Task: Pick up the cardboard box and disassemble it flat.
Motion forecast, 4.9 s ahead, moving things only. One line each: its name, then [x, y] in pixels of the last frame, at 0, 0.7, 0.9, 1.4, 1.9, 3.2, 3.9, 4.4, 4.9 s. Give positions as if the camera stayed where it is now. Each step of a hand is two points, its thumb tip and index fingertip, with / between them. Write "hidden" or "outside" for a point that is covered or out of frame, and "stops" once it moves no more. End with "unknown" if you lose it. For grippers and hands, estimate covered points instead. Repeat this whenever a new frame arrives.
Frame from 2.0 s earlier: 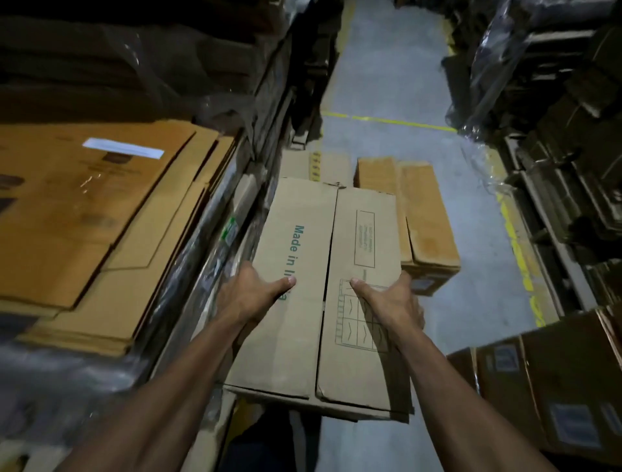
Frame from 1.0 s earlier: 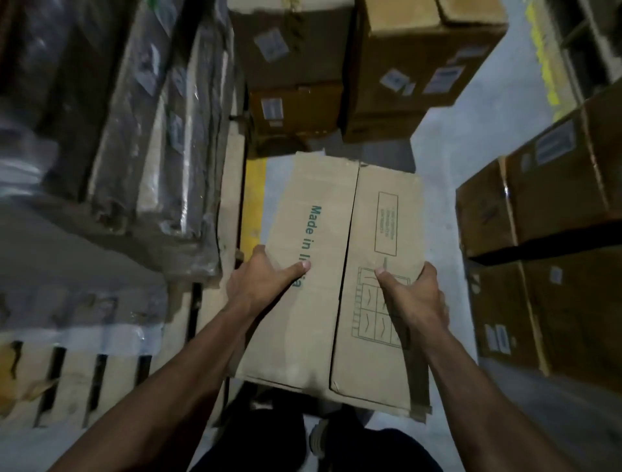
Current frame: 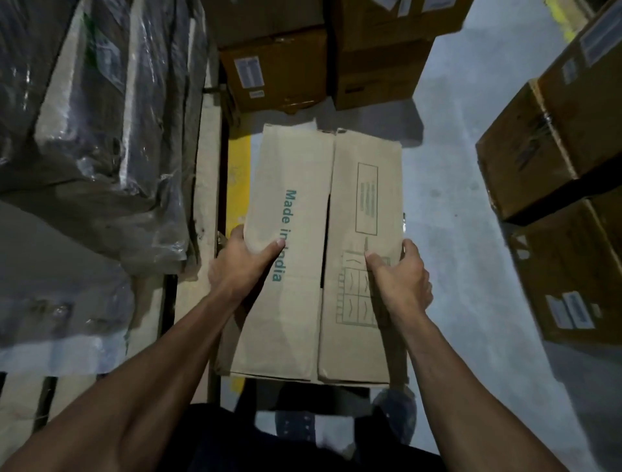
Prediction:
Ariel cardboard box with green print: [324, 255] [338, 273] [340, 270] [352, 272] [318, 252] [380, 272] [334, 257] [337, 262] [416, 293]
left hand: [285, 236]/[257, 229] [304, 257]/[280, 239] [303, 258]/[285, 249] [303, 294]/[298, 263] [323, 281]/[299, 238] [322, 289]/[310, 280] [354, 267]/[320, 247] [308, 260]/[289, 235] [342, 276]/[326, 285]
right hand: [369, 249]/[391, 248] [387, 298]/[409, 311] [387, 297]/[407, 308] [412, 305]/[417, 319] [395, 290]/[395, 299] [428, 311]/[443, 325] [400, 270]/[396, 268] [382, 271]/[392, 275] [505, 347]/[504, 336]

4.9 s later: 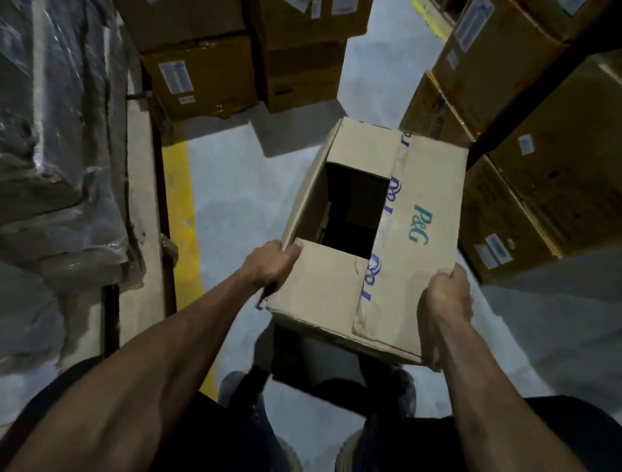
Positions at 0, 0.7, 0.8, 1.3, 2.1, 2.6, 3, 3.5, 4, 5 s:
Ariel cardboard box with green print: [369, 241] [289, 215] [288, 211] [269, 210] [290, 212] [297, 204] [290, 220] [292, 226] [299, 270] [299, 246]
left hand: [300, 239]/[286, 257] [210, 228]/[206, 253] [211, 227]/[207, 245] [209, 246]/[198, 205] [213, 236]/[203, 200] [258, 227]/[249, 218] [249, 216]/[234, 241] [268, 303]/[265, 300] [269, 365]/[267, 346] [310, 149]/[302, 152]
right hand: [450, 267]/[448, 264] [342, 237]/[354, 211] [306, 227]/[308, 203] [295, 236]/[310, 234] [362, 220]/[367, 234] [335, 229]/[336, 227] [349, 236]/[355, 250] [333, 312]/[341, 301] [341, 361]/[342, 349] [372, 237]/[379, 229]

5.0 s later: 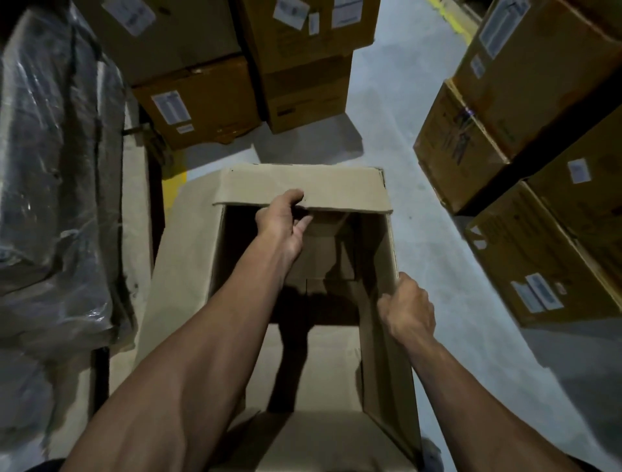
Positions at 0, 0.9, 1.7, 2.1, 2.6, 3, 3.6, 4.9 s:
Ariel cardboard box with green print: [296, 311] [302, 297] [303, 305] [300, 323] [324, 344] [333, 322] [301, 293] [362, 357]
left hand: [305, 197]/[297, 197] [304, 176]/[302, 165] [222, 289]/[200, 283] [212, 331]/[204, 332] [194, 343]/[180, 323] [339, 390]/[332, 343] [370, 390]/[350, 372] [197, 327]/[150, 297]
right hand: [385, 296]/[393, 284] [385, 292]/[392, 278] [384, 298]/[388, 289] [394, 344]/[396, 331] [470, 392]/[458, 371] [517, 386]/[499, 355] [458, 339]/[471, 331] [523, 402]/[520, 358]

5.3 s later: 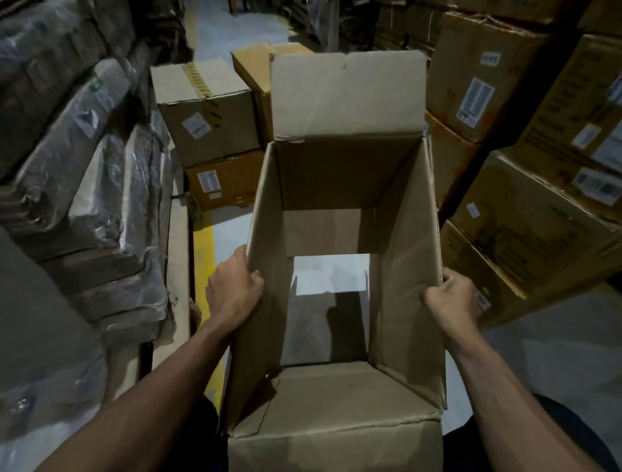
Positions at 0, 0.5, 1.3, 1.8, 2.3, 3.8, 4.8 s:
Ariel cardboard box with green print: [340, 277] [383, 283] [387, 237] [292, 249] [316, 208] [318, 277] [307, 270]
left hand: [255, 267]/[249, 253] [299, 321]/[304, 294] [335, 312]/[337, 285] [277, 242]/[270, 242] [256, 203]/[256, 202] [273, 346]/[277, 352] [244, 314]/[230, 310]
right hand: [428, 292]/[432, 269] [414, 276]/[421, 262] [382, 232]/[391, 225] [357, 300]/[372, 291] [414, 285]/[413, 279] [357, 305]/[367, 290] [350, 300]/[359, 290]

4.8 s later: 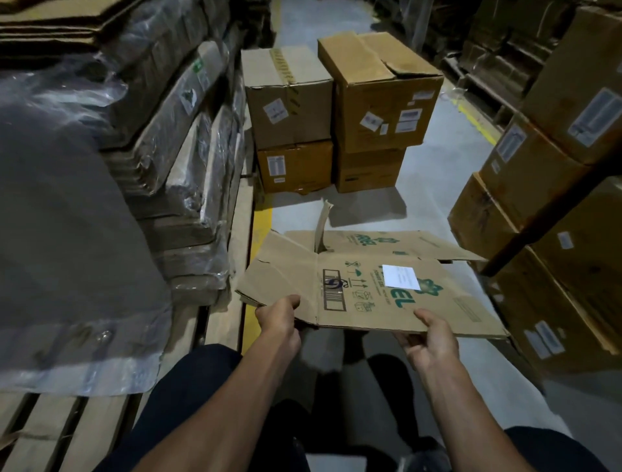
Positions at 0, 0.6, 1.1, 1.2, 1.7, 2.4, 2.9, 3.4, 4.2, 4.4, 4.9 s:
Ariel cardboard box with green print: [369, 272] [373, 279] [375, 267] [373, 256] [423, 102] outside outside outside outside outside outside
left hand: [303, 303]/[289, 296] [286, 270]/[285, 278] [290, 271]/[282, 273] [283, 263]/[281, 263] [257, 103]/[258, 109] unknown
right hand: [410, 312]/[419, 304] [411, 323]/[422, 317] [424, 310]/[440, 304] [433, 304]/[445, 298] [555, 188]/[542, 206] outside outside outside outside outside outside

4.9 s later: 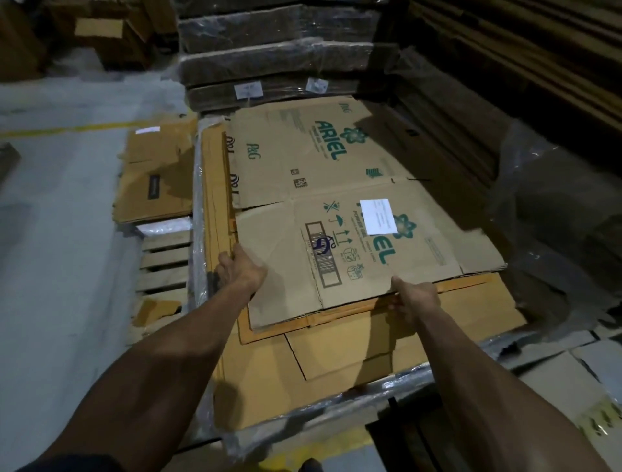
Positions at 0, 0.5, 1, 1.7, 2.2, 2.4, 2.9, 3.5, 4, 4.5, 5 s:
Ariel cardboard box with green print: [345, 204] [325, 208] [361, 155] [361, 155] [361, 155] [361, 155] [361, 155] [361, 155] [361, 155] hidden hidden
cardboard box with yellow printed tape: [578, 414] [578, 414] [578, 414] [536, 449] [514, 442] [513, 440] [481, 464] outside outside outside outside
left hand: [265, 263]/[238, 244] [344, 306]/[348, 286] [494, 429]/[492, 405] [539, 433]/[514, 391] [526, 426]/[499, 381] [526, 426]/[496, 380] [502, 453]/[471, 398] outside/[375, 447] outside outside outside
right hand: [390, 280]/[396, 289] [431, 359]/[436, 365] outside outside outside outside outside outside outside outside outside

